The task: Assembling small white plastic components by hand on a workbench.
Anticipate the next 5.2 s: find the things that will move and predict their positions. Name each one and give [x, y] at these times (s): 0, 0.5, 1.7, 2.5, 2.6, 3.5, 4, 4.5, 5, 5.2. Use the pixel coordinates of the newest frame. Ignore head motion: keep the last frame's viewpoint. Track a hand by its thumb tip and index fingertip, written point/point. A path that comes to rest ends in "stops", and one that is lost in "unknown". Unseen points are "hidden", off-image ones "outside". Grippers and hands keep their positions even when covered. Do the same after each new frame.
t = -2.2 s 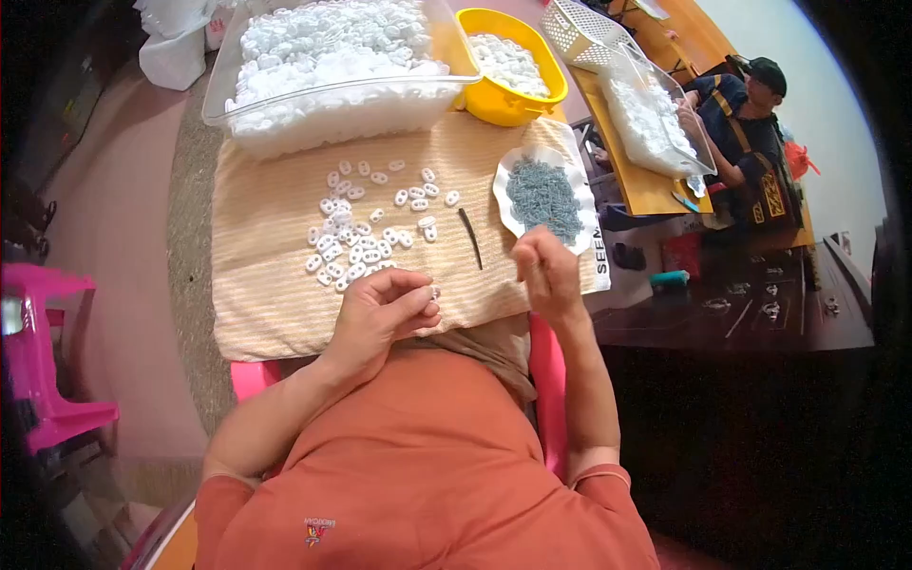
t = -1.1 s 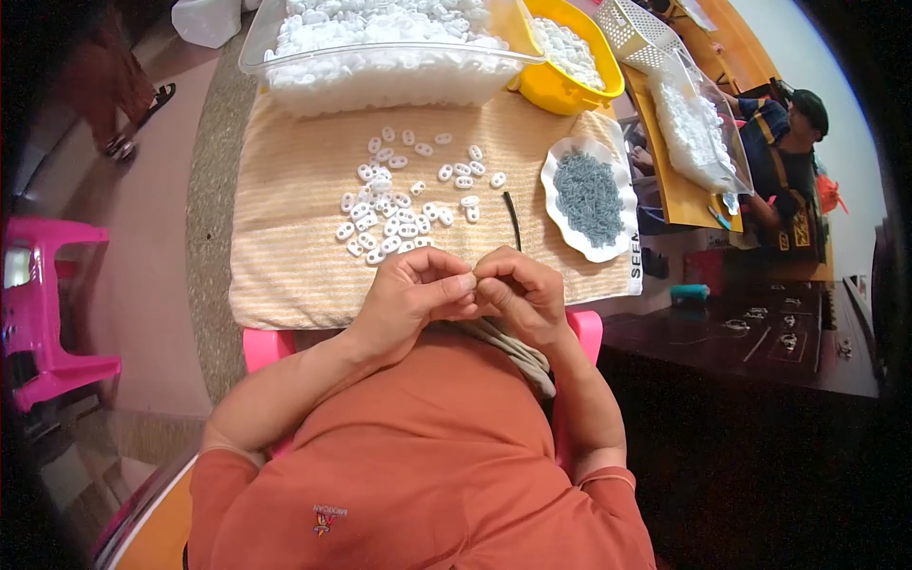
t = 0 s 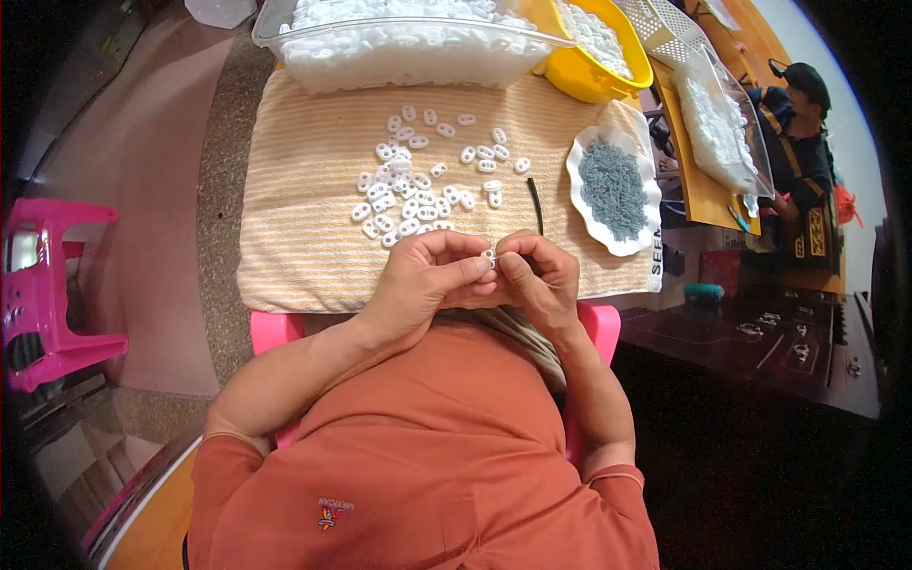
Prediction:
white oval two-hole cord-lock shell: [494, 198] [494, 198] [494, 198] [494, 198] [494, 198] [491, 199] [505, 212] [507, 227] [511, 222] [516, 221]
right hand: [504, 257]/[498, 260] [502, 259]/[497, 265] [499, 261]/[490, 250] [498, 260]/[489, 258] [499, 260]/[489, 259] [498, 206]/[504, 196] [505, 223]/[505, 204] [501, 240]/[502, 216] [507, 235]/[504, 208] [512, 231]/[510, 204]

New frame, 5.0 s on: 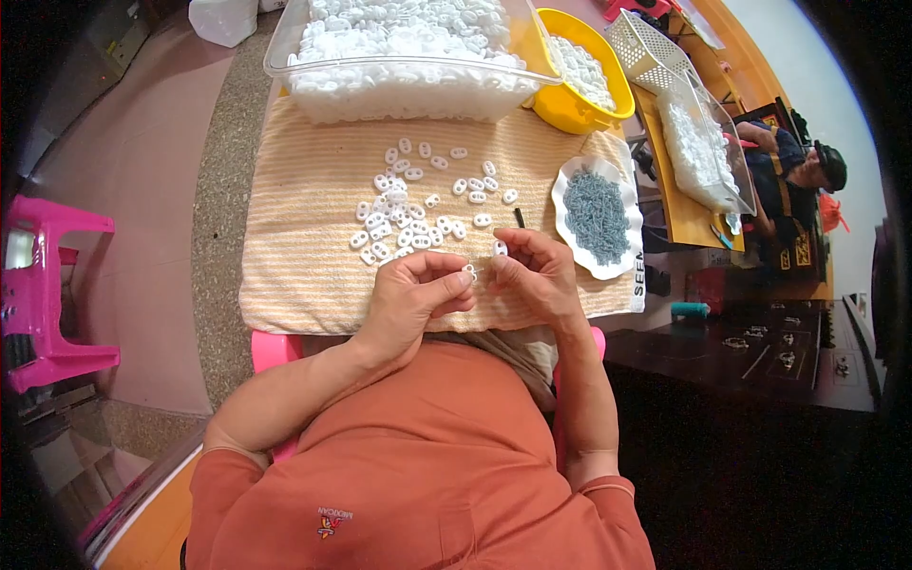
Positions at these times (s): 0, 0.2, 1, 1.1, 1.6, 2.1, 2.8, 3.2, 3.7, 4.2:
white oval two-hole cord-lock shell: [500, 249] [504, 249] [503, 246] [501, 249] [491, 261] [491, 267] [486, 271] stops
right hand: [496, 262]/[493, 236] [501, 258]/[499, 232] [503, 254]/[499, 235] [500, 258]/[497, 236] [492, 273]/[487, 247] [491, 279]/[487, 254] [487, 285]/[481, 257] [484, 289]/[477, 260] stops

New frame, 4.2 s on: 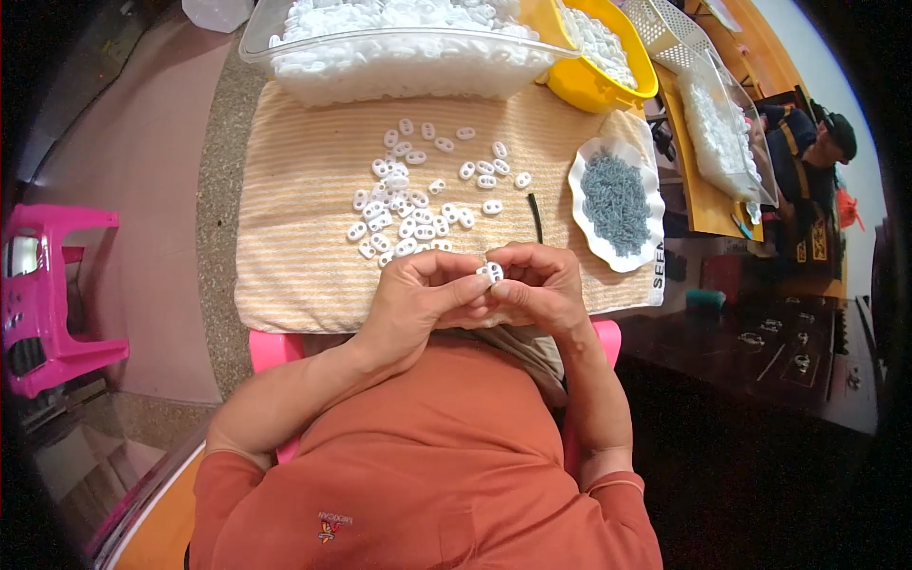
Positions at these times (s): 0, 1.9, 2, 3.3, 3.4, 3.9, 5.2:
small white plastic cord-lock plunger: [483, 272] [479, 280] [479, 280] [480, 295] [480, 288] hidden hidden
white oval two-hole cord-lock shell: [493, 272] [491, 282] [491, 282] [487, 296] [486, 290] [499, 270] hidden
left hand: [478, 279]/[482, 269] [471, 283]/[476, 276] [471, 284]/[476, 276] [476, 298]/[471, 296] [474, 291]/[470, 291] [473, 280]/[483, 276] [481, 285]/[486, 281]
right hand: [498, 288]/[489, 258] [492, 300]/[485, 266] [492, 300]/[485, 266] [482, 313]/[480, 280] [481, 308]/[480, 277] [508, 275]/[513, 254] [514, 197]/[511, 187]

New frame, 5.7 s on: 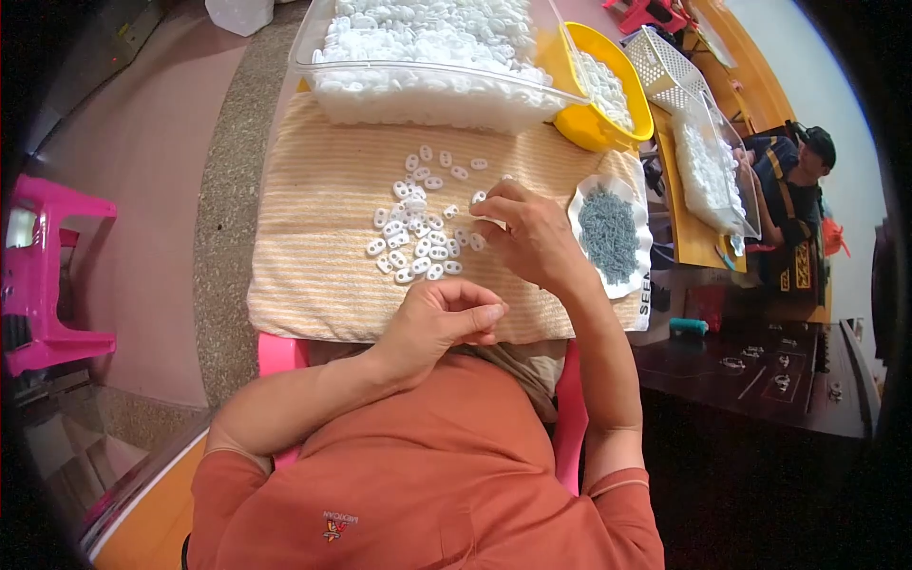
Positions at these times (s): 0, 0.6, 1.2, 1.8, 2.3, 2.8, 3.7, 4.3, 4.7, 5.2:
small white plastic cord-lock plunger: [450, 211] [467, 245] [485, 283] [495, 306] [496, 309] [494, 312] [493, 311] [493, 307] [495, 313] [496, 320]
left hand: [494, 307]/[497, 305] [495, 308]/[498, 305] [474, 282]/[482, 284] [490, 312]/[491, 300] [493, 317]/[499, 298] [494, 320]/[498, 302] [493, 321]/[498, 305] [492, 316]/[495, 300] [489, 318]/[495, 302] [509, 337]/[512, 334]
right hand: [489, 226]/[482, 212] [465, 219]/[461, 213] [491, 304]/[494, 292] [508, 310]/[500, 299] [566, 288]/[571, 276] [612, 301]/[624, 284] [606, 300]/[610, 292] [611, 294]/[614, 290] [592, 297]/[591, 292] [518, 334]/[511, 332]

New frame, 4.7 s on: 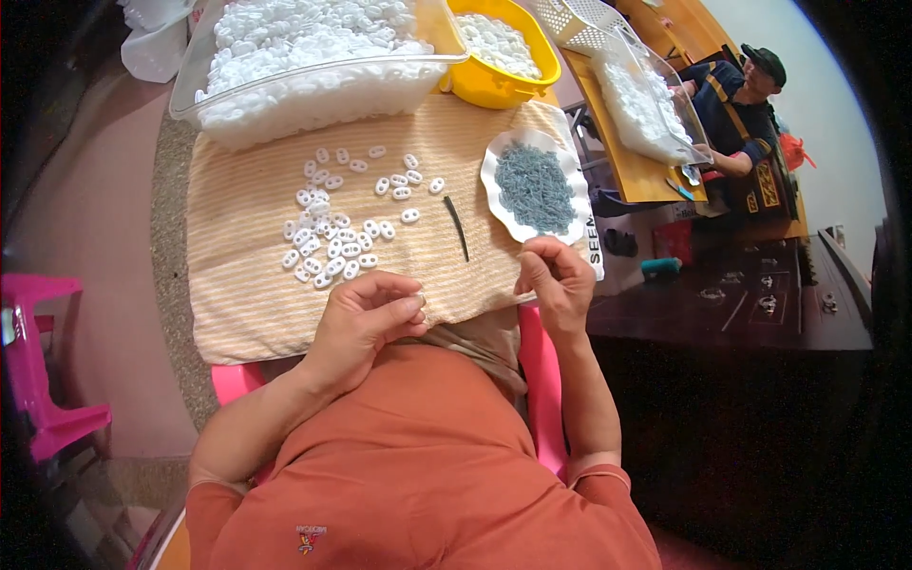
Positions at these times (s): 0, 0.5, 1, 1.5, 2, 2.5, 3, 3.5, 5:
small white plastic cord-lock plunger: [420, 296] [423, 303] [425, 310] [427, 316] hidden hidden hidden hidden [423, 298]
left hand: [412, 303]/[417, 286] [433, 318]/[439, 314] [425, 311]/[432, 319] [420, 306]/[427, 314] [419, 302]/[425, 308] [425, 307]/[428, 312] [430, 312]/[435, 322] [426, 306]/[433, 313] [417, 300]/[423, 289]
right hand: [525, 257]/[524, 252] [445, 313]/[439, 312] [439, 317]/[434, 311] [436, 314]/[439, 305] [537, 237]/[542, 235] [466, 305]/[460, 284] [443, 321]/[439, 314] [442, 311]/[440, 309] [438, 298]/[435, 302]

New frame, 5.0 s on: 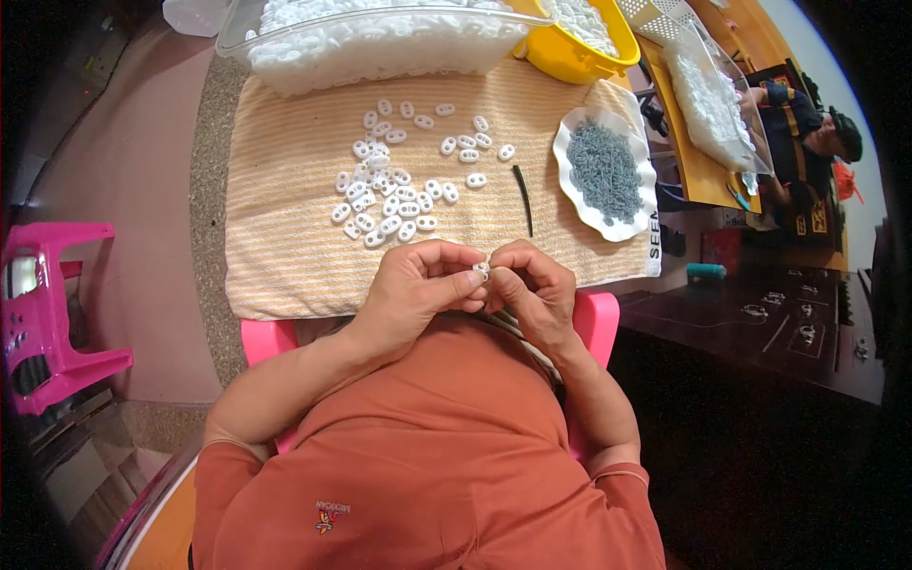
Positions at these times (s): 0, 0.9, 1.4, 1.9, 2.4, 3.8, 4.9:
right hand: [498, 272]/[493, 276] [499, 272]/[495, 273] [495, 273]/[491, 276] [491, 275]/[489, 280] [498, 270]/[489, 272] [505, 269]/[500, 257] [481, 163]/[478, 155]

